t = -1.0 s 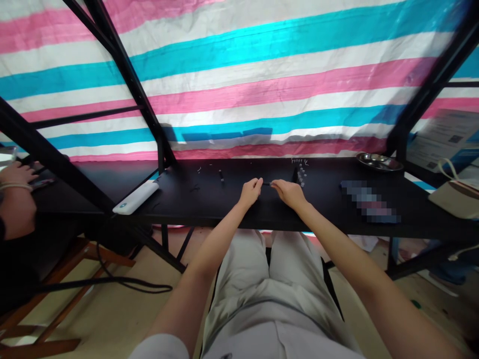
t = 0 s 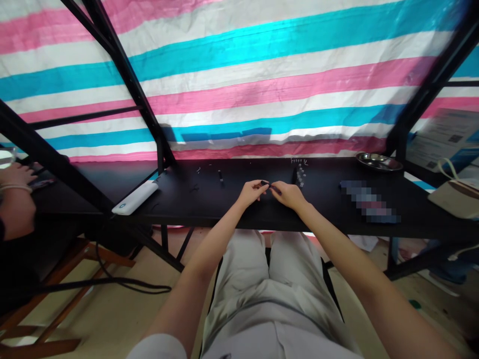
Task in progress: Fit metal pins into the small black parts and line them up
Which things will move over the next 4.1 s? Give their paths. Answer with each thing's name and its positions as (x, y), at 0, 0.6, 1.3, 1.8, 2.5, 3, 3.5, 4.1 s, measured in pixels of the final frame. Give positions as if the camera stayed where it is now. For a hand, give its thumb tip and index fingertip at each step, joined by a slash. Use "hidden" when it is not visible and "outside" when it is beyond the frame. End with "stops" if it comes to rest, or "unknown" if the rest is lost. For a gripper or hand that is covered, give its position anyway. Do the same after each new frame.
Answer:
small black tube part: (262, 184) (252, 181) (273, 188) (290, 183) (293, 182) hidden hidden hidden
silvery pin piece: (271, 186) (270, 185) (318, 176) (304, 185) (303, 185) hidden hidden hidden
left hand: (269, 186)/(269, 184) (260, 179)/(258, 181) (277, 192)/(275, 191) (294, 186)/(292, 186) (295, 187)/(290, 186) (284, 190)/(275, 188) (238, 180)/(232, 163) (234, 182)/(225, 167)
right hand: (272, 190)/(270, 187) (274, 189)/(273, 188) (312, 174)/(313, 177) (302, 185)/(304, 187) (301, 187)/(303, 187) (304, 180)/(308, 178) (309, 182)/(308, 178) (309, 182)/(308, 179)

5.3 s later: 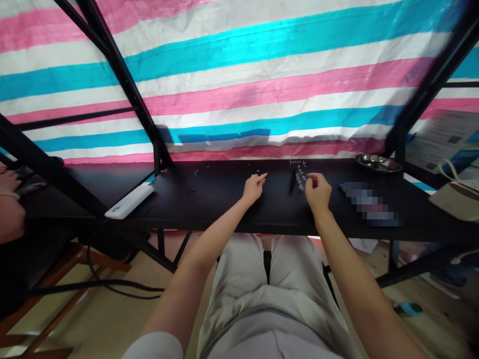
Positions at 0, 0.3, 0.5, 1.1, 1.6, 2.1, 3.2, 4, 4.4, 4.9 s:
small black tube part: (258, 174) (273, 183) (272, 185) (271, 186) (269, 184) (267, 182) (258, 180) (287, 189) stops
silvery pin piece: hidden hidden hidden (276, 187) (275, 186) (274, 185) (284, 180) (306, 192) stops
left hand: (263, 180)/(266, 175) (274, 188)/(277, 175) (274, 187)/(275, 182) (275, 187)/(273, 186) (273, 183)/(270, 184) (271, 182)/(268, 184) (264, 179)/(263, 180) (288, 193)/(287, 191) (291, 193)/(287, 192) (292, 192)/(292, 181)
right hand: (310, 180)/(307, 176) (289, 187)/(287, 181) (279, 193)/(278, 186) (278, 191)/(276, 189) (277, 190)/(275, 189) (277, 190)/(275, 188) (287, 185)/(286, 183) (305, 191)/(307, 194) stops

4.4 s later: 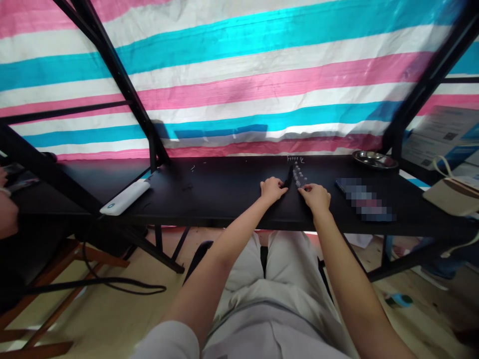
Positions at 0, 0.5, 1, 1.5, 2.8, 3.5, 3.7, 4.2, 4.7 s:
small black tube part: (284, 183) (285, 183) (285, 183) (267, 173) (248, 178) stops
silvery pin piece: (301, 187) (300, 188) (300, 186) (319, 173) (256, 180) stops
left hand: (287, 189)/(283, 188) (289, 188)/(288, 178) (284, 184)/(285, 183) (265, 176)/(265, 173) (250, 176)/(251, 176) (249, 178)/(250, 179) (246, 179)/(248, 180) (248, 180)/(251, 182) (246, 176)/(250, 179)
right hand: (300, 189)/(303, 189) (300, 189)/(303, 189) (301, 189)/(303, 190) (307, 180)/(307, 181) (258, 186)/(259, 187) (256, 189)/(258, 189) (255, 190)/(256, 189) (255, 188)/(257, 187) (257, 185)/(259, 184)

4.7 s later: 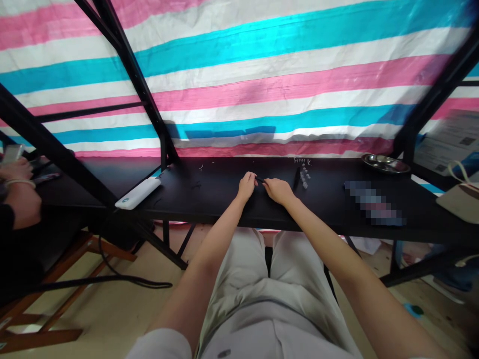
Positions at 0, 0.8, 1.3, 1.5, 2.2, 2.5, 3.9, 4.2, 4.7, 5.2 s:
small black tube part: (257, 178) (259, 179) (260, 179) (259, 178) (230, 174) stops
silvery pin piece: (262, 182) (264, 180) (264, 180) hidden hidden hidden (232, 178) stops
small black tube part: hidden hidden hidden hidden hidden hidden hidden (289, 182) (260, 179) (258, 178)
silvery pin piece: hidden hidden hidden hidden hidden hidden hidden hidden (305, 185) (276, 177)
left hand: (254, 175)/(258, 178) (257, 175)/(258, 182) (264, 177)/(261, 181) (268, 180)/(264, 183) (234, 179)/(232, 180) (234, 179)/(232, 179) (293, 186)/(299, 176) (289, 184)/(287, 183) (262, 179)/(262, 180) (259, 178)/(260, 178)
right hand: (264, 185)/(266, 184) (265, 185)/(265, 178) (266, 184)/(266, 181) (266, 184)/(265, 178) (265, 186)/(262, 177) (266, 186)/(262, 176) (305, 186)/(312, 181) (302, 187)/(307, 185) (301, 189)/(302, 189) (275, 186)/(276, 184)

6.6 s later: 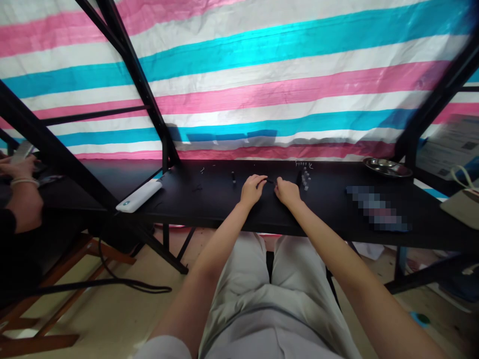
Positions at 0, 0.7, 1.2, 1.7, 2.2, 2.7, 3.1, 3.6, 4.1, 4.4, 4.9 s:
small black tube part: (264, 181) (266, 185) (267, 187) (266, 183) (247, 178) (242, 177) stops
silvery pin piece: (274, 182) (272, 185) hidden hidden hidden (242, 183) stops
left hand: (266, 181)/(269, 178) (270, 186)/(270, 184) (271, 187)/(271, 185) (230, 169)/(231, 169) (217, 178)/(217, 175) (211, 182)/(211, 178) (211, 181)/(211, 178) (246, 188)/(249, 185) (289, 194)/(292, 180) (295, 189)/(301, 175) (292, 181)/(291, 180)
right hand: (277, 187)/(278, 184) (272, 189)/(273, 186) (271, 189)/(272, 187) (264, 189)/(266, 189) (246, 185)/(247, 184) (241, 186)/(243, 185) (243, 187)/(246, 185) (273, 193)/(272, 193) (316, 180)/(319, 175) (306, 188)/(312, 184) (304, 188)/(307, 187)

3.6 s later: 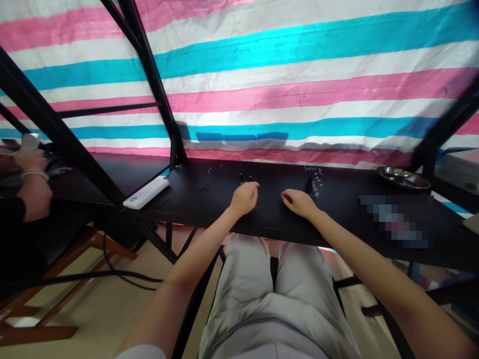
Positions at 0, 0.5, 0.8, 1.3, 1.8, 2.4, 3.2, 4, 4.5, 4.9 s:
small black tube part: hidden hidden hidden (304, 187) (300, 185) (302, 190) (297, 192) (260, 180) stops
silvery pin piece: hidden hidden hidden (319, 192) (306, 189) (305, 191) hidden hidden (258, 187) (259, 186)
left hand: (257, 191)/(260, 188) (300, 200)/(304, 185) (306, 195)/(313, 181) (304, 187)/(303, 185) (296, 184)/(298, 183) (302, 190)/(303, 190) (280, 177)/(281, 182) (239, 175)/(247, 180) stops
right hand: (283, 198)/(282, 198) (329, 187)/(332, 182) (318, 195)/(323, 191) (315, 194)/(319, 194) (302, 197)/(303, 196) (301, 194)/(303, 195) (291, 196)/(290, 195) (257, 187)/(260, 188) (258, 189)/(260, 186) (276, 194)/(276, 194)

